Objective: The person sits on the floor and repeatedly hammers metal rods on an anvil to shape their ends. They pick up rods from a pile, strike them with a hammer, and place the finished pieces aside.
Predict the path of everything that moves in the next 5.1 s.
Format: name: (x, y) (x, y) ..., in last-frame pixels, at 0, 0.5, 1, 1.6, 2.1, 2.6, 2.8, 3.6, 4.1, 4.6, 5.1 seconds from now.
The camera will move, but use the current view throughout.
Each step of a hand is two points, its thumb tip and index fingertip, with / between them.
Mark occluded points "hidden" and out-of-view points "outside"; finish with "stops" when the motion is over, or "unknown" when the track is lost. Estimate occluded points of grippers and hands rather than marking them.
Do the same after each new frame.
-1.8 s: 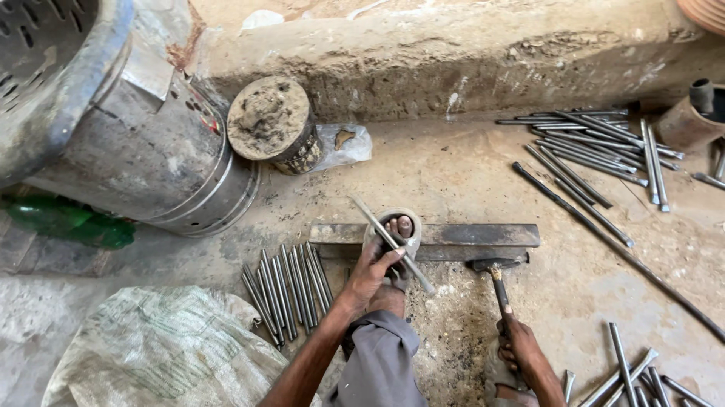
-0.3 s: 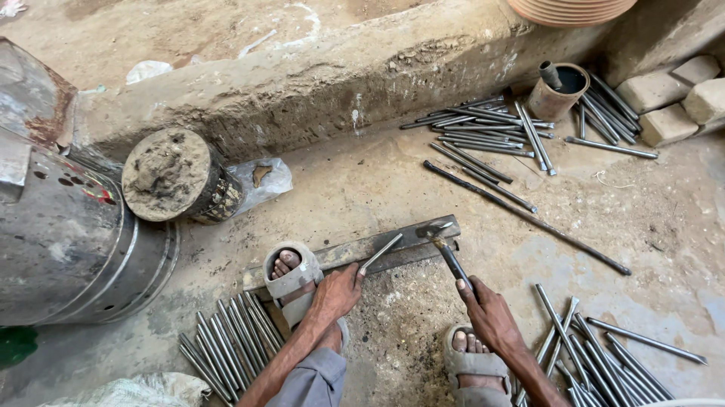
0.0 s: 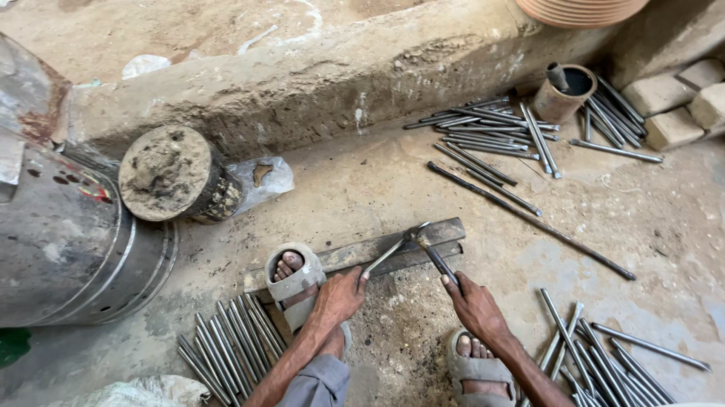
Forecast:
hammer: (436, 259) (509, 221) (534, 195) (526, 231) (464, 227) (466, 231) (431, 249) (441, 259) (458, 231) (463, 224) (457, 228)
right hand: (448, 279)/(453, 289) (490, 259)/(475, 258) (507, 249)/(494, 252) (484, 275)/(485, 263) (461, 265)/(457, 270) (462, 268)/(463, 269) (441, 271)/(448, 275) (452, 286)/(457, 289) (470, 271)/(466, 276) (478, 265)/(473, 268) (473, 264)/(472, 270)

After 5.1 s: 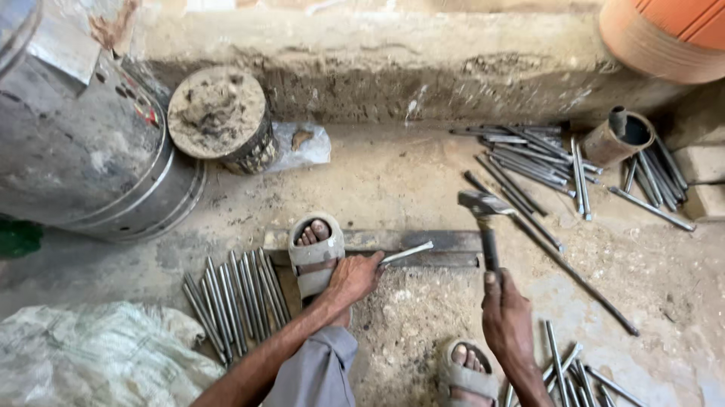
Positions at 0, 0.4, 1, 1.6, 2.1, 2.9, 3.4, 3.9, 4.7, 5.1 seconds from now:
hammer: (488, 241) (466, 266) (456, 265) (454, 268) (452, 270) (449, 278) (453, 269) (446, 268) (488, 260) (457, 241)
right hand: (497, 280)/(491, 285) (472, 291)/(474, 303) (464, 287)/(469, 298) (456, 289)/(458, 295) (454, 291)/(449, 303) (455, 305)/(459, 307) (459, 293)/(459, 303) (453, 290)/(453, 304) (480, 284)/(474, 286) (467, 278)/(467, 277)

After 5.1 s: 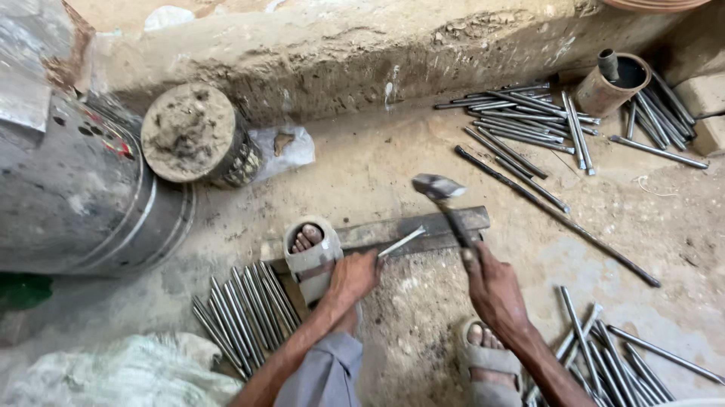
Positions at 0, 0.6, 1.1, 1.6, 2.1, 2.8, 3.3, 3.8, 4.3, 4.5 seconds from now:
hammer: (454, 222) (479, 216) (477, 235) (457, 241) (447, 250) (449, 253) (461, 258) stops
steel rod with flattened tip: (390, 250) (390, 248) (389, 249) (389, 247) (386, 249) (386, 249) (386, 245) (376, 258) (383, 250) (385, 250)
right hand: (469, 258)/(470, 256) (483, 257)/(481, 258) (479, 273)/(475, 277) (462, 274)/(466, 279) (462, 270)/(470, 274) (458, 276)/(466, 280) (468, 278)/(458, 301) stops

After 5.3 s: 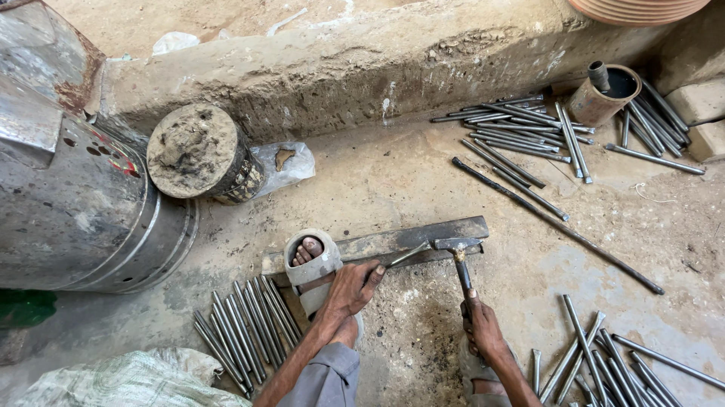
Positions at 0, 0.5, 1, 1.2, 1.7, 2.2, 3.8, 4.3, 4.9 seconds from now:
hammer: (462, 271) (462, 271) (463, 273) (463, 273) (464, 274) (448, 282) (451, 297) (451, 297) (453, 290)
left hand: (381, 269)/(374, 280) (379, 268)/(379, 265) (384, 267)/(378, 273) (384, 268)/(378, 272) (381, 268)/(378, 263) (381, 267)/(375, 260) (239, 309)/(223, 303) (265, 334)/(229, 333) (285, 342)/(255, 340)
right hand: (472, 292)/(460, 312) (474, 291)/(460, 312) (475, 291)/(461, 314) (474, 291)/(461, 313) (457, 297)/(465, 304) (448, 302)/(451, 320) (522, 318)/(541, 314) (476, 337)/(465, 308) (454, 315)/(456, 315)

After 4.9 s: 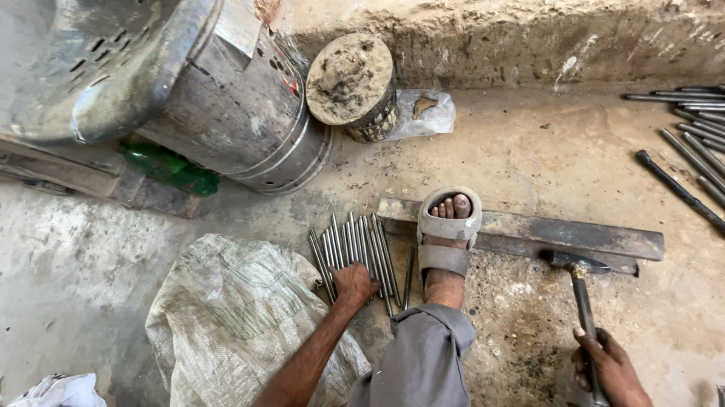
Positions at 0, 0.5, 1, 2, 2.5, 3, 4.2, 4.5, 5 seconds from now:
steel rod: hidden hidden (370, 213) (557, 235) (502, 232) (491, 243) (526, 259) (528, 261) (527, 251)
left hand: (382, 284)/(357, 272) (380, 273)/(360, 278) (370, 243)/(376, 243) (517, 274)/(521, 278) (512, 286)/(523, 272) (537, 259)/(549, 254) (505, 278)/(535, 275) (515, 273)/(543, 270) (514, 257)/(519, 242)
right hand: (576, 330)/(575, 330) (569, 339)/(569, 337) (578, 334)/(564, 339) (582, 335)/(569, 344) stops

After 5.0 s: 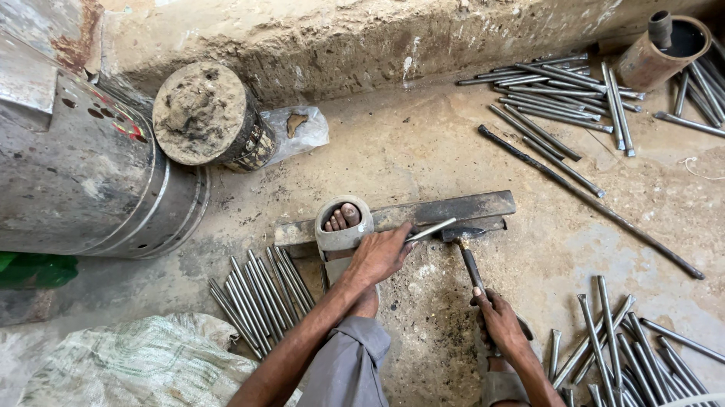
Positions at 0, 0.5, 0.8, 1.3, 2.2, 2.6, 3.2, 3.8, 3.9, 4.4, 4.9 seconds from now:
hammer: (469, 262) (468, 264) (468, 266) (470, 268) (599, 217) (552, 238) (483, 237) (481, 218) (506, 207) (571, 174) (543, 185)
right hand: (479, 297)/(475, 302) (476, 293)/(470, 303) (474, 295)/(473, 299) (477, 299)/(480, 294) (585, 264)/(569, 263) (563, 286)/(551, 287) (489, 271)/(485, 276) (498, 254)/(502, 256) (516, 253)/(516, 255) (556, 237)/(551, 238) (543, 240)/(536, 247)

